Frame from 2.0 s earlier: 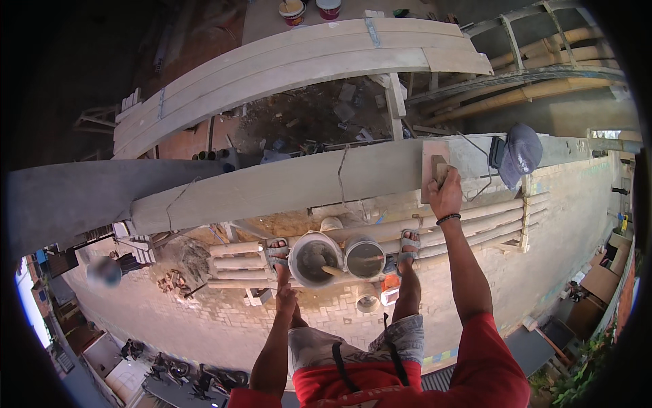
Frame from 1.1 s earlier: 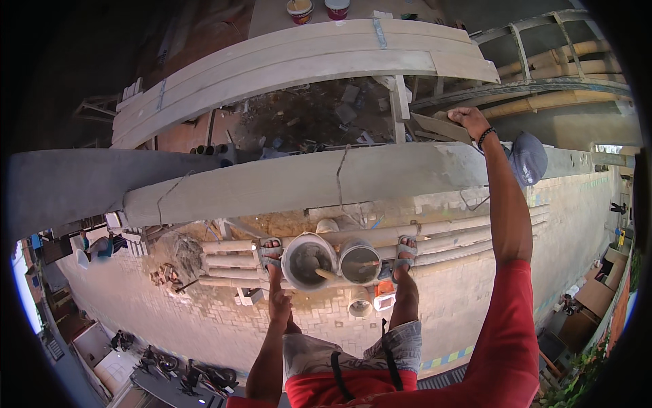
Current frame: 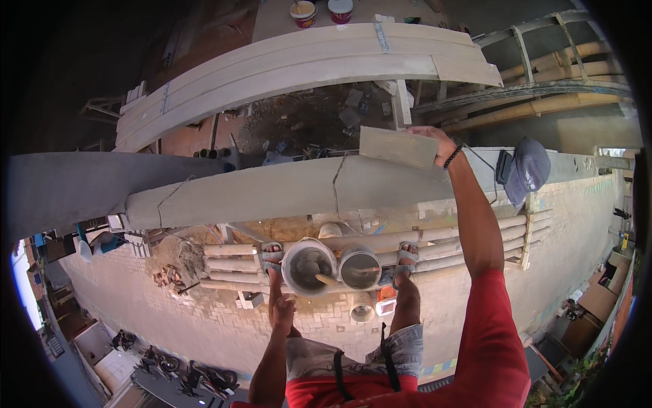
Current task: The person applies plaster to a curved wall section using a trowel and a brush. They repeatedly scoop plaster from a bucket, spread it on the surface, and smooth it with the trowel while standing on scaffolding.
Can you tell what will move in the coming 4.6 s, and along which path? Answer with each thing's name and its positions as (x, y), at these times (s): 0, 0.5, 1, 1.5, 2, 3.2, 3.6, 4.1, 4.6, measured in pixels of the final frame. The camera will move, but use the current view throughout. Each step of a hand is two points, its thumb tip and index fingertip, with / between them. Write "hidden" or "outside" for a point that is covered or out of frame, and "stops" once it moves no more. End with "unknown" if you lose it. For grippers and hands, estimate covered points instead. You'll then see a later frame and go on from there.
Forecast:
rectangular plastering float: (398, 148) (444, 191) (451, 183) (427, 203) (401, 204) (435, 264) (440, 290) (440, 274) (441, 281)
left hand: (292, 302)/(290, 295) (298, 291)/(290, 273) (301, 294)/(296, 281) (302, 293)/(294, 279) (299, 297)/(296, 289) (346, 274)/(349, 261) (418, 241)/(421, 228) (361, 278)/(361, 268) (285, 294)/(283, 285)
right hand: (413, 134)/(405, 135) (444, 199)/(455, 185) (446, 196)/(458, 183) (429, 213)/(441, 198) (411, 214)/(424, 197) (437, 273)/(439, 260) (446, 298)/(442, 289) (452, 283)/(441, 273) (447, 287)/(436, 278)

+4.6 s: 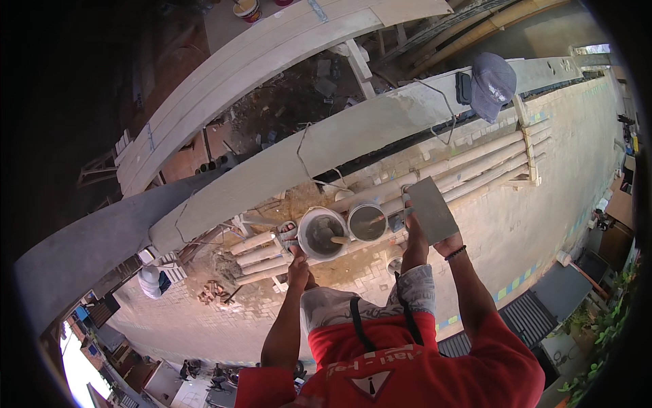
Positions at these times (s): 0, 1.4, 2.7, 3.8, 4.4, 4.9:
rectangular plastering float: (432, 210) (462, 246) (494, 218) (523, 187) (523, 201) (535, 164)
left hand: (302, 265)/(299, 259) (546, 354)/(531, 342) (397, 114)/(411, 98) (394, 120)/(406, 105) (395, 119)/(402, 108) (398, 122)/(402, 112)
right hand: (439, 215)/(427, 209) (466, 252)/(461, 248) (500, 227)/(492, 220) (531, 193)/(518, 185) (529, 211)/(519, 199) (543, 171)/(532, 165)

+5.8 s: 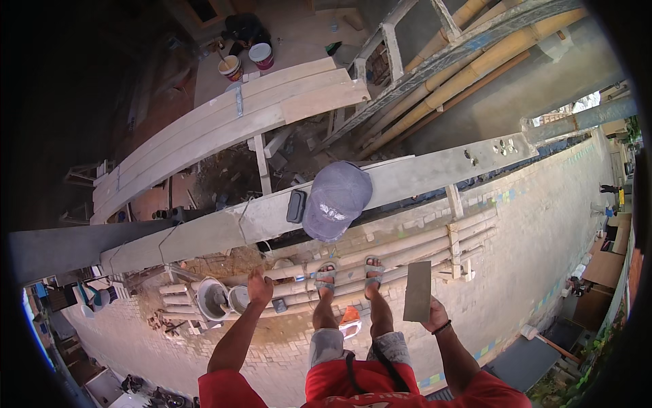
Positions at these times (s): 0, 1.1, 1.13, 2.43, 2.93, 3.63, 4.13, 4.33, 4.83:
rectangular plastering float: (418, 292) (459, 294) (459, 295) (456, 289) (458, 287) (455, 268) (429, 274) (413, 277) (345, 279)
blue-gray baseball cap: (337, 199) (413, 179) (413, 179) (403, 183) stops
black phone: (296, 206) (296, 206) (296, 206) (301, 206) (322, 195) (353, 197) stops
bent rebar clamp: (241, 224) (241, 224) (241, 224) (241, 224) (241, 224) (254, 244) (286, 222) (293, 225) (293, 225)
left hand: (269, 276)/(262, 264) (398, 212)/(398, 210) (397, 212)/(398, 210) (332, 205)/(308, 195) (324, 199)/(316, 190) (280, 244)/(251, 251) (323, 238)/(295, 231) (317, 257)/(290, 250) (304, 354)/(300, 351)
right hand: (432, 301)/(417, 291) (469, 301)/(457, 294) (470, 301)/(458, 294) (463, 294)/(453, 288) (468, 290)/(455, 284) (465, 271)/(453, 267) (437, 278)/(425, 272) (425, 279)/(411, 276) (353, 275)/(343, 275)

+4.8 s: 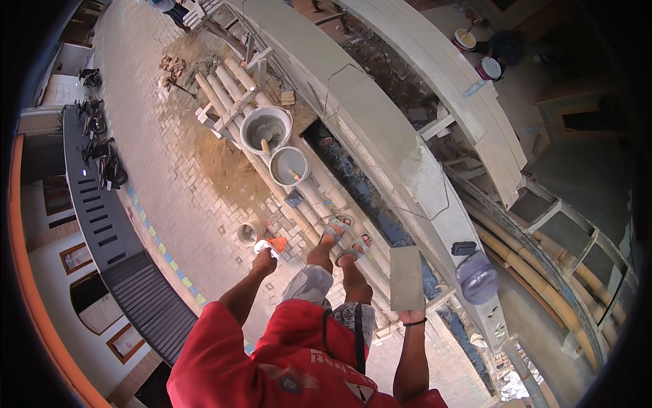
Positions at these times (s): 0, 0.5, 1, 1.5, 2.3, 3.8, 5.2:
rectangular plastering float: (406, 278) (401, 252) (408, 254) (418, 250) (385, 246) (367, 218) (370, 219)
left hand: (273, 258)/(271, 251) (293, 271)/(291, 264) (298, 266)/(298, 258) (306, 271)/(306, 264) (288, 271)/(288, 266) (249, 147)/(248, 147) (257, 138)/(255, 145)
right hand: (417, 286)/(407, 274) (413, 260)/(402, 249) (415, 263)/(405, 265) (428, 260)/(417, 254) (399, 252)/(389, 245) (371, 224)/(373, 211) (379, 222)/(377, 216)

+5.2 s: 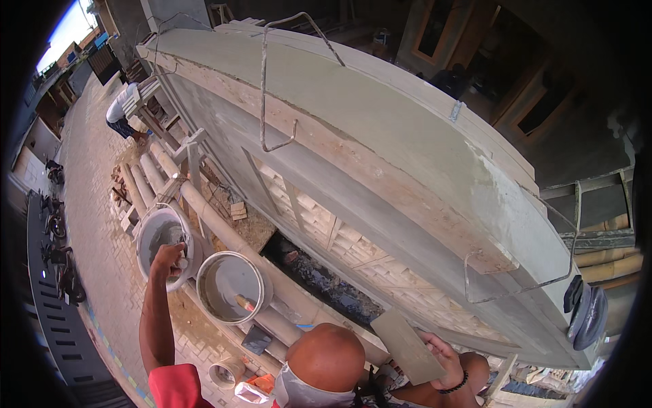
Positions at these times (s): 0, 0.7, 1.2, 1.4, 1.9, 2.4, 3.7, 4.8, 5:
rectangular plastering float: (407, 347) (412, 348) (414, 345) (400, 346) (413, 346) (416, 345) (416, 358) (421, 357) (422, 358)
wooden-handled paintbrush: (242, 301) (242, 301) (242, 301) (239, 300) (220, 280) (196, 275) (483, 136) (524, 157) (539, 164)
small wooden-handled scooping trowel: (175, 255) (158, 263) (179, 252) (161, 276) stops
left hand: (182, 242)/(181, 254) (148, 278)/(149, 271) (180, 272)/(183, 250) (229, 308)/(243, 298) (212, 282)/(210, 275) (163, 274)/(164, 271) (485, 75)/(471, 74) (546, 138)/(537, 127) (561, 142)/(550, 129)
right hand: (429, 345)/(416, 336) (426, 344)/(413, 330) (440, 347)/(420, 333) (423, 346)/(410, 334) (437, 349)/(422, 336) (439, 345)/(425, 334) (438, 361)/(425, 346) (443, 359)/(431, 343) (445, 360)/(431, 344)

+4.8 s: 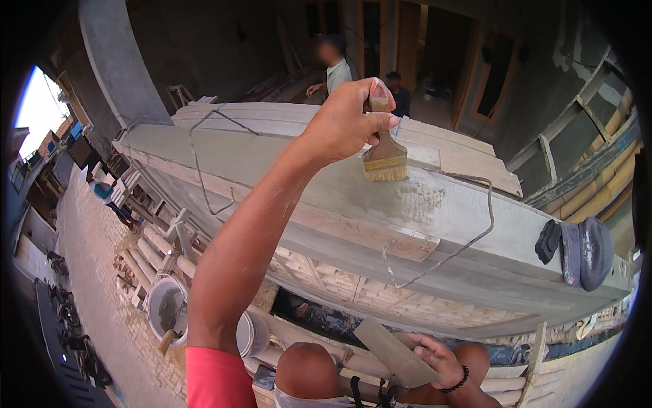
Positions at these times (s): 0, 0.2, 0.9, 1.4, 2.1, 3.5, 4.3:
wooden-handled paintbrush: (384, 146) (387, 145) (349, 146) (181, 279) (218, 336) stops
left hand: (397, 118)/(389, 113) (398, 114)/(388, 109) (343, 103)/(336, 99) (146, 265)/(145, 261) (208, 328)/(192, 316) (159, 323)/(158, 324) (161, 324)/(164, 322)

